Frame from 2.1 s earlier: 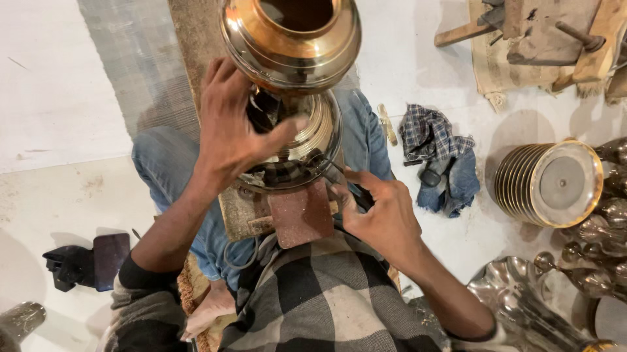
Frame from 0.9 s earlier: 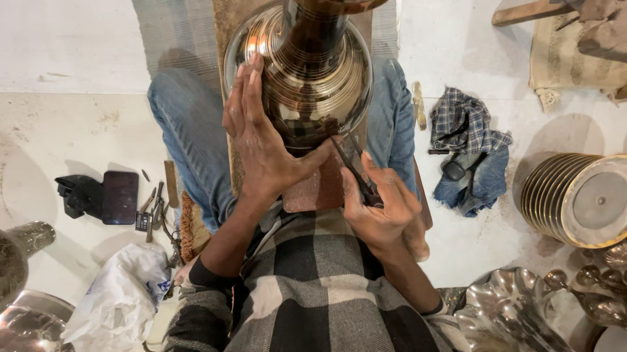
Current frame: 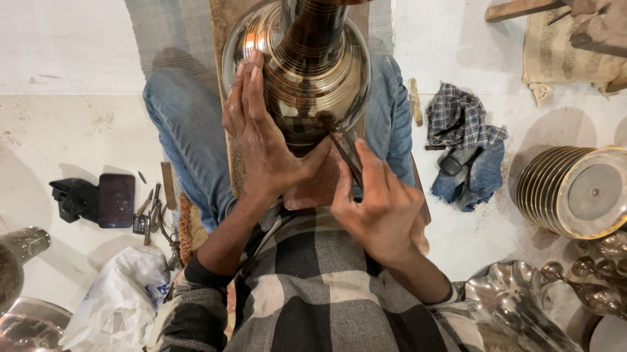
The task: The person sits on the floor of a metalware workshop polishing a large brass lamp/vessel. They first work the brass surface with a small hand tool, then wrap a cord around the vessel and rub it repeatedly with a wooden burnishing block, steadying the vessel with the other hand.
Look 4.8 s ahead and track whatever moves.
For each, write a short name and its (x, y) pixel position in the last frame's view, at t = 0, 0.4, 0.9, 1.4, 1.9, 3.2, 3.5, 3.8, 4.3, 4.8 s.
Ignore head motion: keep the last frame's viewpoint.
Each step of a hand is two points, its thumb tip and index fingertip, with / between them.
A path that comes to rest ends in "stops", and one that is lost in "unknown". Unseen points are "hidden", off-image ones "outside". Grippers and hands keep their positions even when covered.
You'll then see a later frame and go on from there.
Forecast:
large brass vase: (306, 54) (309, 49) (312, 49) (309, 47) (312, 41) (314, 40) (315, 39) (317, 38) (313, 36) (317, 33)
large dark metal divider: (350, 161) (329, 152) (366, 166) (365, 166) (350, 158) (358, 147) (338, 140) (340, 135) (360, 162) (383, 181)
left hand: (334, 132)/(254, 77) (339, 140)/(265, 80) (339, 136)/(274, 83) (330, 135)/(267, 78) (325, 60)/outside (334, 65)/outside (328, 67)/outside (326, 69)/outside (337, 62)/outside (353, 52)/outside
right hand: (346, 165)/(359, 144) (340, 181)/(334, 155) (356, 165)/(363, 147) (356, 164)/(359, 146) (347, 163)/(346, 145) (363, 155)/(364, 148) (350, 162)/(382, 163) (361, 148)/(381, 142) (347, 167)/(356, 153) (369, 170)/(390, 157)

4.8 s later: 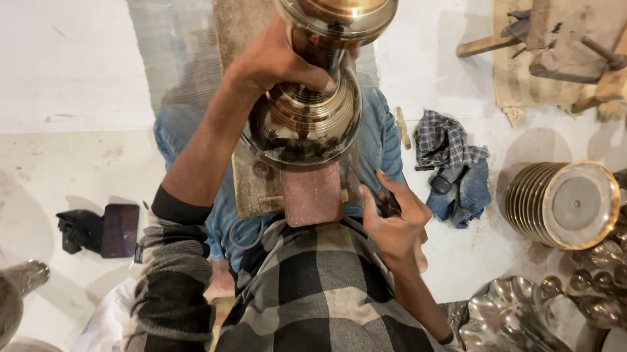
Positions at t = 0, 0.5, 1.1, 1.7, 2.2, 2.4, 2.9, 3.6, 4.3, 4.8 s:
large brass vase: (313, 68) (307, 79) (306, 78) (307, 79) (309, 78) (309, 77) (308, 73) (314, 72) stops
large dark metal divider: (378, 196) (360, 183) (358, 184) (330, 168) (359, 183) (363, 179) (357, 171) (351, 165) (344, 159) (341, 154)
left hand: (344, 82)/(357, 23) (339, 151)/(278, 99) (338, 151)/(277, 102) (337, 151)/(280, 103) (337, 152)/(285, 106) (335, 151)/(285, 106) (325, 97)/(304, 20) (324, 112)/(300, 52) (336, 102)/(303, 28) (326, 109)/(298, 50)
right hand: (365, 186)/(383, 172) (349, 183)/(365, 160) (344, 185)/(361, 164) (337, 180)/(339, 174) (355, 181)/(357, 166) (356, 181)/(359, 163) (361, 182)/(351, 161) (337, 198)/(335, 170) (375, 178)/(359, 155) (358, 162)/(389, 163)

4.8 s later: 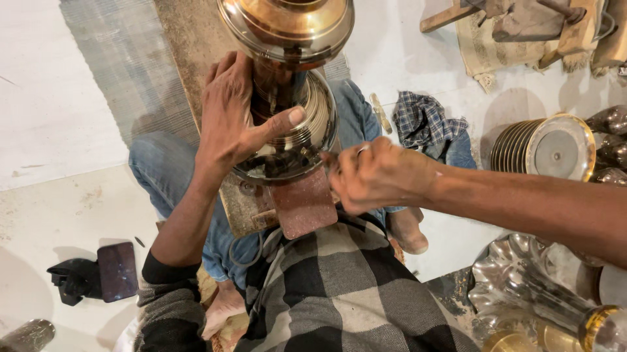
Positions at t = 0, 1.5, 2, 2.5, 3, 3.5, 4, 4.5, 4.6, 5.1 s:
large dark metal divider: (326, 158) (350, 182) (349, 181) (339, 177) (319, 171) (343, 180) (352, 177) (356, 176) (354, 171) (353, 164)
left hand: (302, 119)/(262, 62) (319, 157)/(244, 112) (314, 156)/(247, 110) (320, 155)/(251, 111) (317, 153)/(248, 110) (314, 156)/(251, 111) (321, 154)/(252, 112) (286, 138)/(233, 71) (276, 118)/(256, 60) (298, 121)/(266, 55)
right hand: (344, 163)/(374, 158) (340, 184)/(354, 161) (336, 182)/(347, 164) (336, 181)/(346, 159) (332, 189)/(323, 173) (344, 183)/(341, 167) (343, 178)/(345, 164) (348, 175)/(343, 159) (352, 174)/(345, 159) (348, 169)/(346, 163)

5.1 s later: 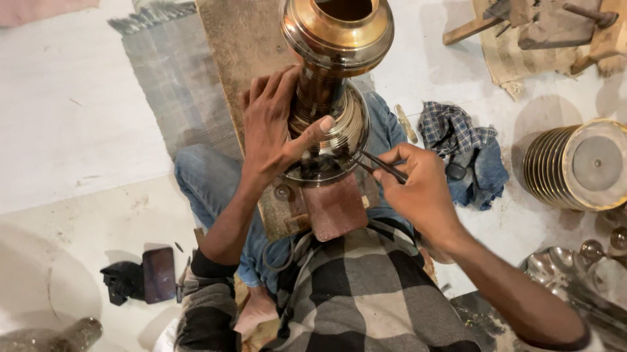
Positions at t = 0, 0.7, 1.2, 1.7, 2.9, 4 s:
large brass vase: (323, 88) (323, 92) (324, 86) (321, 90) (315, 88) (301, 91)
large dark metal divider: (383, 168) (362, 177) (378, 166) (361, 163) (395, 195) (378, 176)
left hand: (331, 127)/(301, 71) (336, 135)/(302, 71) (338, 131)/(301, 64) (335, 129)/(298, 67) (341, 86)/(335, 40) (348, 151)/(276, 119)
right hand: (378, 173)/(376, 168) (358, 194)/(364, 188) (392, 167)/(380, 150) (368, 175)/(396, 162) (377, 192)/(387, 174) (366, 177)/(378, 158)

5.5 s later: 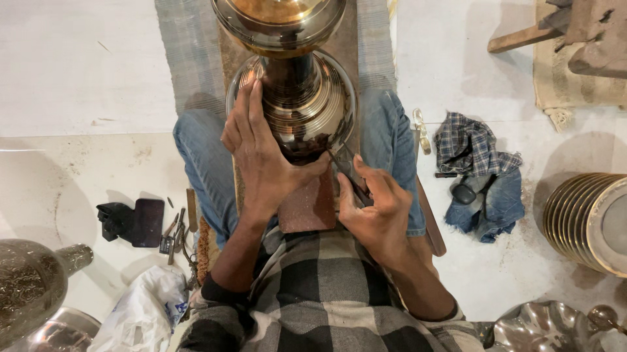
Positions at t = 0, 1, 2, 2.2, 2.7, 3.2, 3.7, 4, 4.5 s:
large dark metal divider: (353, 178) (330, 163) (354, 173) (354, 172) (345, 171) (332, 157) (347, 145) (359, 162) (342, 168)
left hand: (329, 151)/(256, 85) (328, 157)/(256, 88) (329, 152)/(257, 90) (328, 151)/(258, 91) (324, 152)/(247, 82) (300, 102)/(273, 47) (297, 110)/(282, 43) stops
right hand: (343, 180)/(356, 161) (335, 191)/(332, 162) (345, 178)/(359, 155) (344, 177)/(359, 154) (343, 179)/(354, 157) (351, 158)/(382, 172) (360, 162)/(363, 142) (355, 165)/(360, 149) (351, 178)/(343, 159)

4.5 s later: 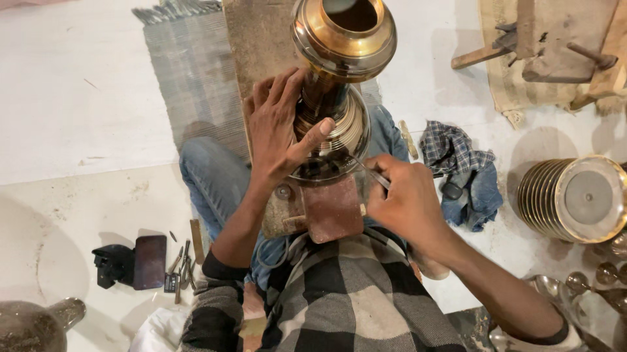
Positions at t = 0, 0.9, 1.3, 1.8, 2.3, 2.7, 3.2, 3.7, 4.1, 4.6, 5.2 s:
large dark metal divider: (374, 174) (368, 169) (420, 172) (426, 188) (433, 205) (433, 203) (428, 193) (428, 207) (428, 207) hidden hidden
small thin metal divider: hidden hidden hidden hidden hidden (188, 254) (169, 243) (230, 179) (376, 240) (441, 181) (418, 147)
left hand: (334, 126)/(307, 73) (335, 124)/(307, 69) (230, 145)/(221, 129) (176, 227)/(168, 221) (162, 247)/(159, 236) (193, 231)/(185, 228) (165, 219)/(157, 214) (244, 164)/(239, 149) (368, 247)/(372, 234) (255, 176)/(258, 200) (237, 144)/(238, 154)
right hand: (379, 183)/(367, 167) (385, 195)/(370, 173) (398, 166)/(408, 143) (411, 172)/(416, 164) (408, 189)/(425, 181) (423, 190)/(431, 193) (420, 182)/(425, 167) (370, 142)/(368, 146) (369, 247)/(338, 206) (423, 168)/(419, 166) (394, 139)/(413, 133)

